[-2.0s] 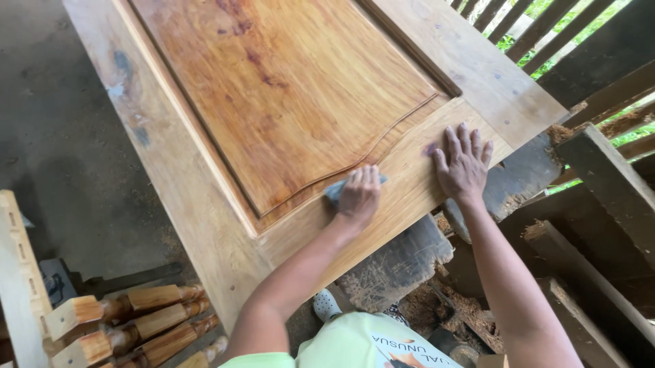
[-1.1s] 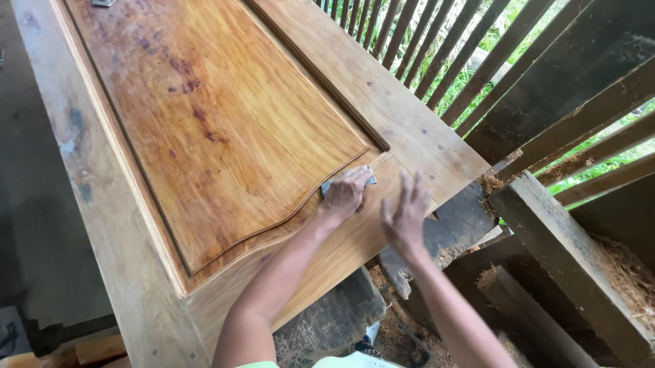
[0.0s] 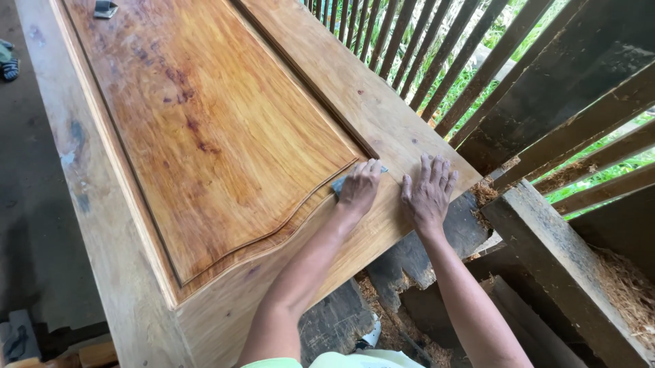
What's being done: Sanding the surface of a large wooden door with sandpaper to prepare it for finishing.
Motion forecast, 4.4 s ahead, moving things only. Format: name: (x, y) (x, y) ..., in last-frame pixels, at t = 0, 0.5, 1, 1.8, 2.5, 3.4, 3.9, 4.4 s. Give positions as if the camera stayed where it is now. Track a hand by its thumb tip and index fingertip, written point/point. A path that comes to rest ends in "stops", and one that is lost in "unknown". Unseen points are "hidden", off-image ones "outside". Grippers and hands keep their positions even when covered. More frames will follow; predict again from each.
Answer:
left hand: (371, 173)/(376, 169) (375, 174)/(375, 167) (376, 172)/(376, 165) (374, 169)/(378, 161) (357, 182)/(365, 176) (381, 165)/(378, 156) (377, 167)/(375, 163) (377, 169)/(380, 165)

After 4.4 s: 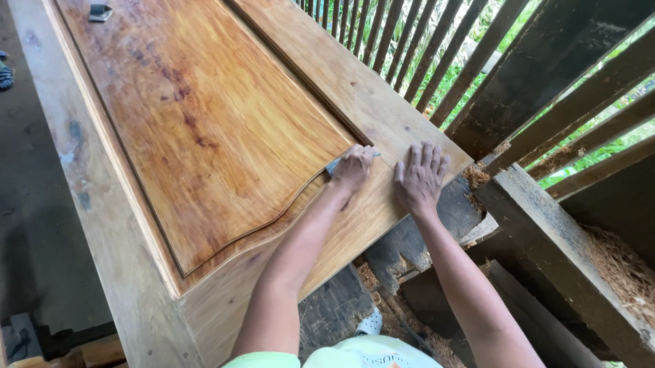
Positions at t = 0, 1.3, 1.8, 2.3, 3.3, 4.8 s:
folded blue-gray sandpaper: (346, 162) (303, 206) (323, 175) (358, 152) (352, 154) (338, 164)
left hand: (368, 159)/(370, 156) (319, 200)/(324, 192) (323, 180)/(324, 180) (359, 158)/(359, 157) (353, 161)/(354, 161) (339, 169)/(339, 168)
right hand: (398, 163)/(415, 146) (372, 165)/(376, 149) (372, 163)/(377, 146) (373, 162)/(379, 144) (387, 159)/(387, 136) (383, 161)/(384, 138)

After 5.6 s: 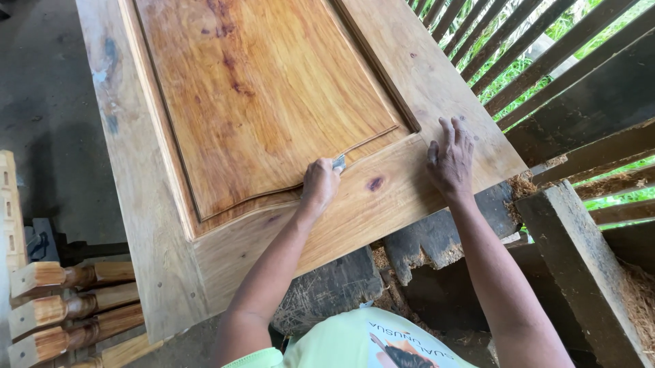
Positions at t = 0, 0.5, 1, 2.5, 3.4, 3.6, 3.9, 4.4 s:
folded blue-gray sandpaper: (338, 164) (412, 123) (391, 135) (396, 135) (289, 195) (280, 196) (322, 183) (341, 171)
left hand: (341, 172)/(338, 169) (412, 132)/(410, 127) (393, 142)/(388, 137) (393, 140)/(393, 139) (281, 196)/(281, 192) (278, 197)/(278, 195) (323, 189)/(321, 186) (338, 177)/(339, 173)
right hand: (433, 145)/(441, 119) (438, 145)/(449, 117) (439, 144)/(448, 119) (436, 146)/(443, 120) (360, 167)/(360, 159) (367, 161)/(368, 156) (396, 152)/(398, 145) (398, 151)/(400, 145)

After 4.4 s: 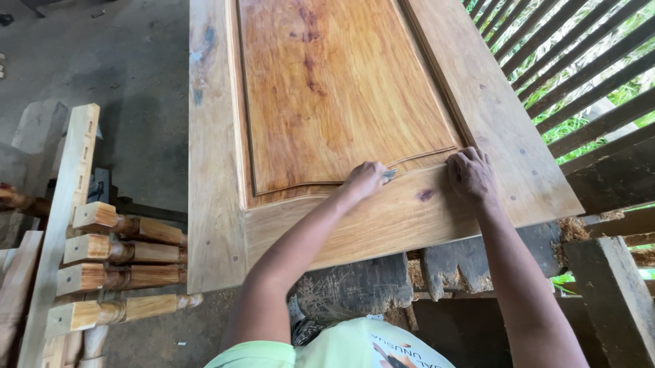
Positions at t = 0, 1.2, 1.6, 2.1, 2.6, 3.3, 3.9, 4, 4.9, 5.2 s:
folded blue-gray sandpaper: (386, 176) (348, 182) (357, 181) (264, 189) (247, 190) (320, 184) (254, 206) (273, 205) (352, 184) (341, 183)
left hand: (382, 180)/(383, 178) (346, 184)/(350, 185) (352, 186)/(354, 184) (256, 191)/(254, 190) (225, 195)/(233, 194) (316, 189)/(316, 187) (250, 210)/(263, 203) (269, 208)/(281, 202) (348, 188)/(349, 190) (335, 191)/(336, 190)
right hand: (448, 166)/(451, 161) (408, 195)/(435, 175) (394, 195)/(422, 176) (392, 192)/(423, 173) (393, 193)/(425, 174) (345, 203)/(351, 181) (336, 208)/(339, 193) (339, 206)/(340, 192) (398, 214)/(411, 191) (399, 213)/(411, 190)

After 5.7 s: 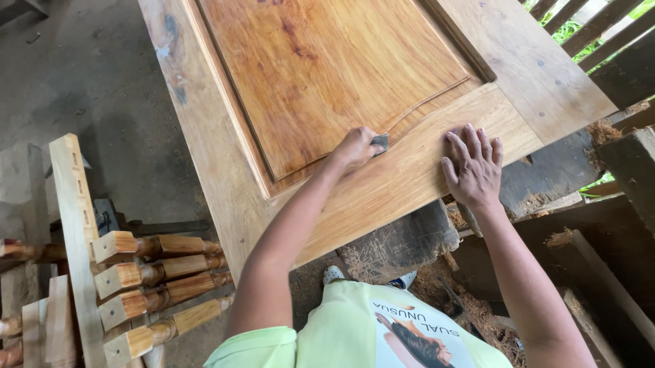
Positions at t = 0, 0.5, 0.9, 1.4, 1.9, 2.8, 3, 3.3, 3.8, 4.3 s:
folded blue-gray sandpaper: (379, 143) (355, 149) (395, 130) (376, 141) (375, 142) (378, 139) (365, 151) (337, 156) (387, 136) (399, 127)
left hand: (380, 150)/(378, 148) (358, 158)/(353, 156) (398, 142)/(393, 139) (377, 153)/(373, 148) (378, 152)/(372, 148) (379, 150)/(372, 143) (363, 161)/(356, 151) (338, 167)/(331, 161) (390, 147)/(383, 144) (405, 135)/(397, 133)
right hand: (442, 160)/(451, 133) (442, 160)/(450, 132) (442, 160)/(449, 132) (441, 159)/(449, 131) (441, 158)/(448, 130) (434, 150)/(438, 122) (404, 147)/(402, 131) (392, 158)/(387, 148) (419, 133)/(417, 124) (453, 109)/(449, 102)

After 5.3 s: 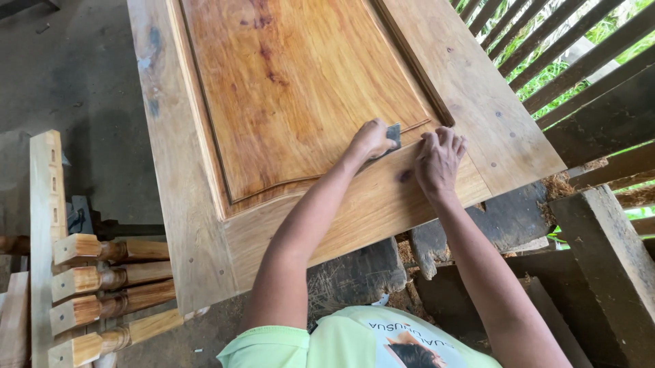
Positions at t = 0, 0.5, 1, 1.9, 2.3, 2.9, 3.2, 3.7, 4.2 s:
folded blue-gray sandpaper: (391, 138) (418, 125) (420, 123) (434, 119) (434, 120) (365, 152) (427, 122) (405, 133) (428, 124)
left hand: (395, 148)/(386, 140) (415, 131)/(411, 130) (418, 131)/(415, 130) (430, 127)/(428, 126) (430, 128)/(428, 126) (369, 158)/(362, 157) (427, 129)/(423, 126) (406, 141)/(400, 137) (424, 129)/(423, 128)
right hand: (424, 143)/(424, 138) (444, 150)/(438, 127) (451, 150)/(447, 120) (458, 148)/(475, 113) (458, 147)/(474, 112) (452, 149)/(468, 113) (458, 148)/(475, 113) stops

